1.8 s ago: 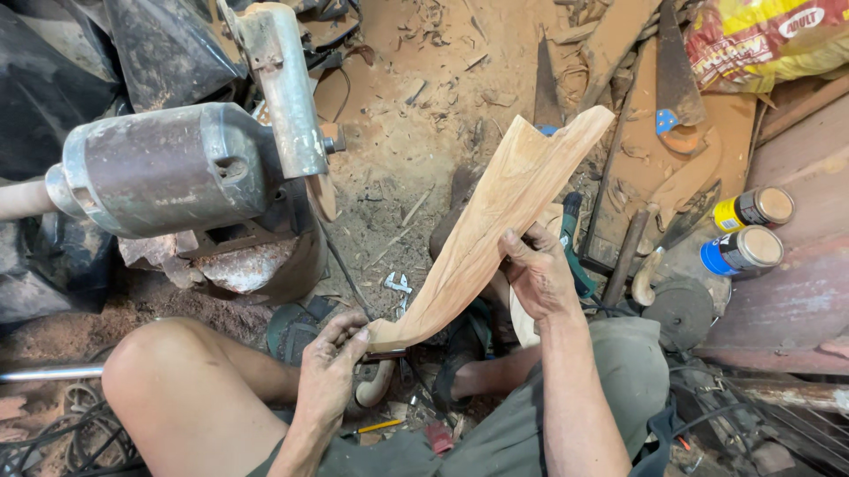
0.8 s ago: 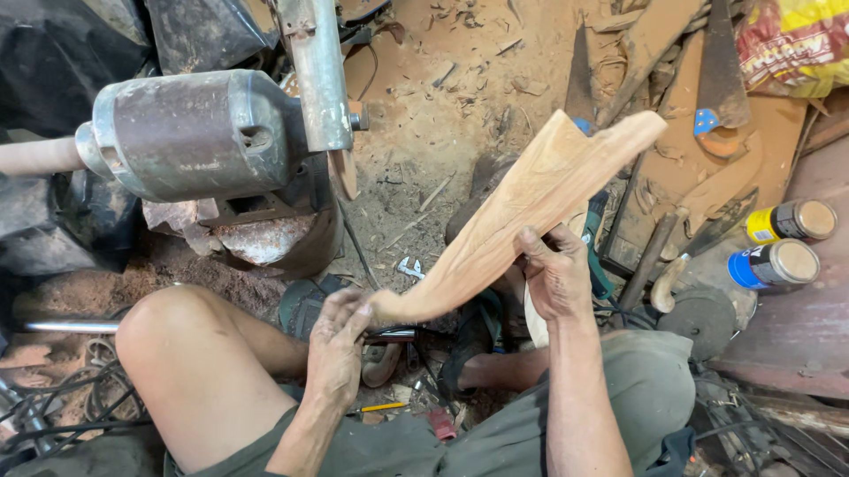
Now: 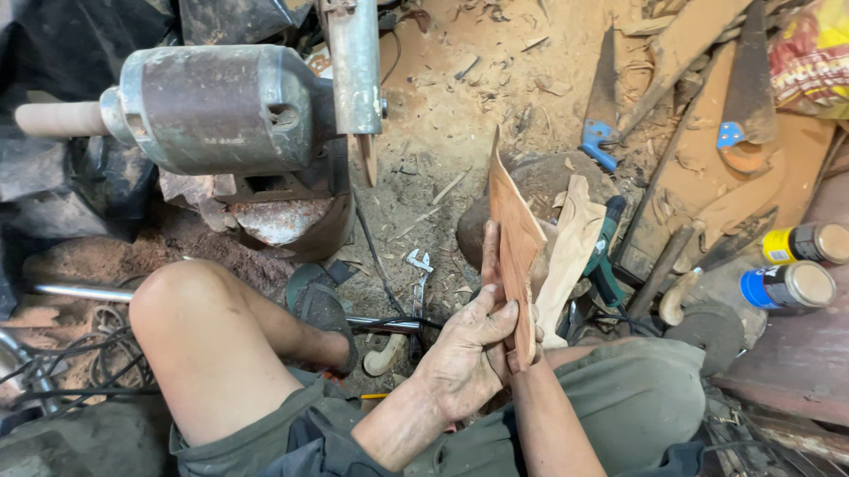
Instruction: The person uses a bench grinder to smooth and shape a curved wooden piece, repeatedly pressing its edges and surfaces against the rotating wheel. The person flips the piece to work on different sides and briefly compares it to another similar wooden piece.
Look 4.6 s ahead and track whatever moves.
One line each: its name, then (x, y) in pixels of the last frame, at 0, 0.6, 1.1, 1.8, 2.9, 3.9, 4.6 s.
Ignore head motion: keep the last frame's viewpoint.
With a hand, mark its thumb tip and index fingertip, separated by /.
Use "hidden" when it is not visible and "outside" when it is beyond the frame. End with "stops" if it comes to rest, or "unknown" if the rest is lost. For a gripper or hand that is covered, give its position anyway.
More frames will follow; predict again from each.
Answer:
curved wooden piece: (515, 245) (472, 231) (402, 192) (388, 202) (392, 192) (391, 202) (387, 199)
left hand: (511, 303)/(523, 274) (460, 291)/(464, 275) (390, 227)/(395, 223) (363, 189)/(374, 183) (368, 183)/(374, 170) (371, 189)/(379, 175) (362, 199)/(374, 189)
right hand: (497, 245)/(486, 236) (499, 195)/(448, 206) (414, 142)/(398, 155) (399, 128)/(386, 133) (409, 135)/(397, 137) (411, 143)/(401, 141) (396, 136)/(389, 131)

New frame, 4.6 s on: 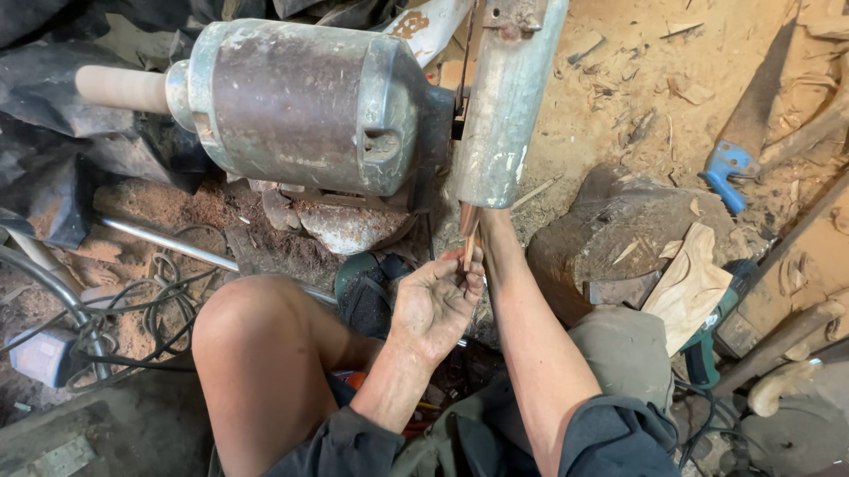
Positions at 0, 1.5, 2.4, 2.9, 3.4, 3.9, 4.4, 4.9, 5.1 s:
curved wooden piece: (471, 241) (469, 251) (470, 259) (464, 266) (505, 306) (547, 322) (546, 324) (582, 351) (618, 368)
left hand: (451, 262)/(467, 249) (470, 296)/(463, 275) (467, 332)/(456, 311) (468, 356)/(463, 338) (470, 442)/(441, 394) (478, 455)/(459, 403) (330, 202)/(317, 205) (336, 180)/(296, 181) (333, 178)/(302, 186)
right hand: (491, 154)/(483, 145) (482, 168)/(473, 172) (493, 188)/(473, 191) (486, 201)/(468, 229) (548, 258)/(499, 254) (609, 278)/(547, 251) (586, 287)/(561, 272) (618, 322)/(596, 304) (657, 346)/(631, 324)

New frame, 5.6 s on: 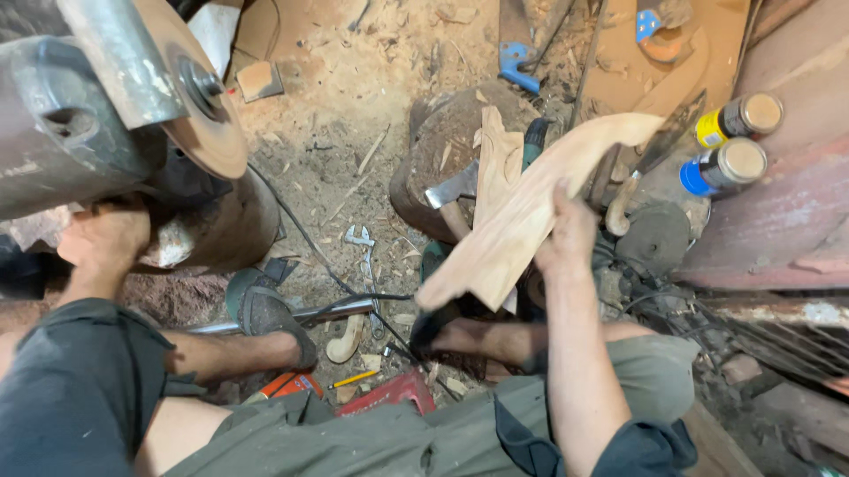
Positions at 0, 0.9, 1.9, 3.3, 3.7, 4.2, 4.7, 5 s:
curved wooden piece: (528, 212) (529, 217) (654, 101) (542, 152) (565, 168) (549, 171) (533, 172) (534, 181)
pale curved wooden piece: (497, 166) (497, 166) (480, 155) (526, 157) (619, 149) (591, 165) (502, 215) (505, 193)
left hand: (145, 204)/(111, 211) (513, 192)/(545, 182) (427, 71)/(492, 87) (521, 148)/(522, 122) (541, 178)/(537, 130) (535, 171)/(535, 141) (528, 169)/(524, 138) (501, 136)/(539, 142)
right hand: (563, 180)/(550, 171) (542, 174)/(527, 165) (548, 225)/(608, 162) (506, 230)/(511, 200) (503, 234)/(520, 209) (509, 240)/(519, 217) (518, 238)/(522, 214) (525, 245)/(514, 226)

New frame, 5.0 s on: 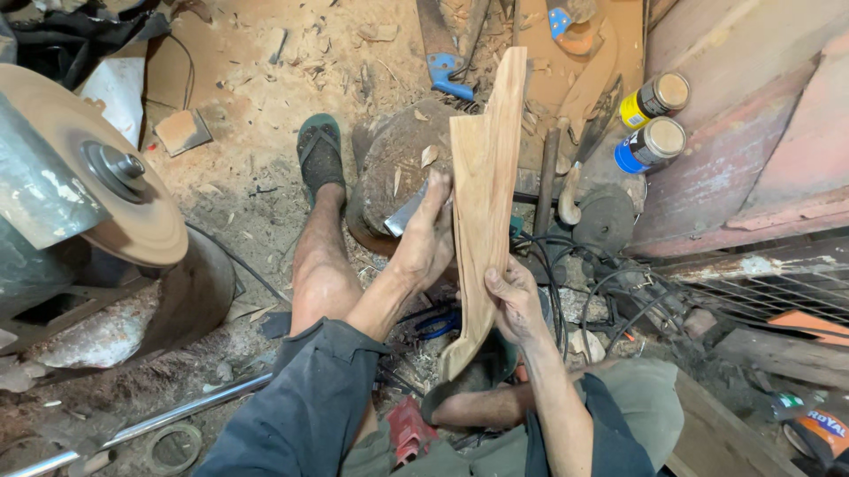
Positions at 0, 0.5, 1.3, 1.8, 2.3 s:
curved wooden piece: (483, 209) (484, 209) (445, 216) (480, 218) (493, 243)
pale curved wooden piece: (459, 212) (504, 209) (456, 215) (500, 212) (512, 259)
left hand: (440, 179)/(478, 171) (501, 267)/(479, 188) (477, 268)/(428, 183) (486, 309)/(463, 207) (490, 330)/(465, 217)
right hand: (490, 272)/(475, 253) (483, 278)/(478, 251) (437, 311)/(455, 261) (450, 306)/(450, 293) (447, 308)/(457, 277)

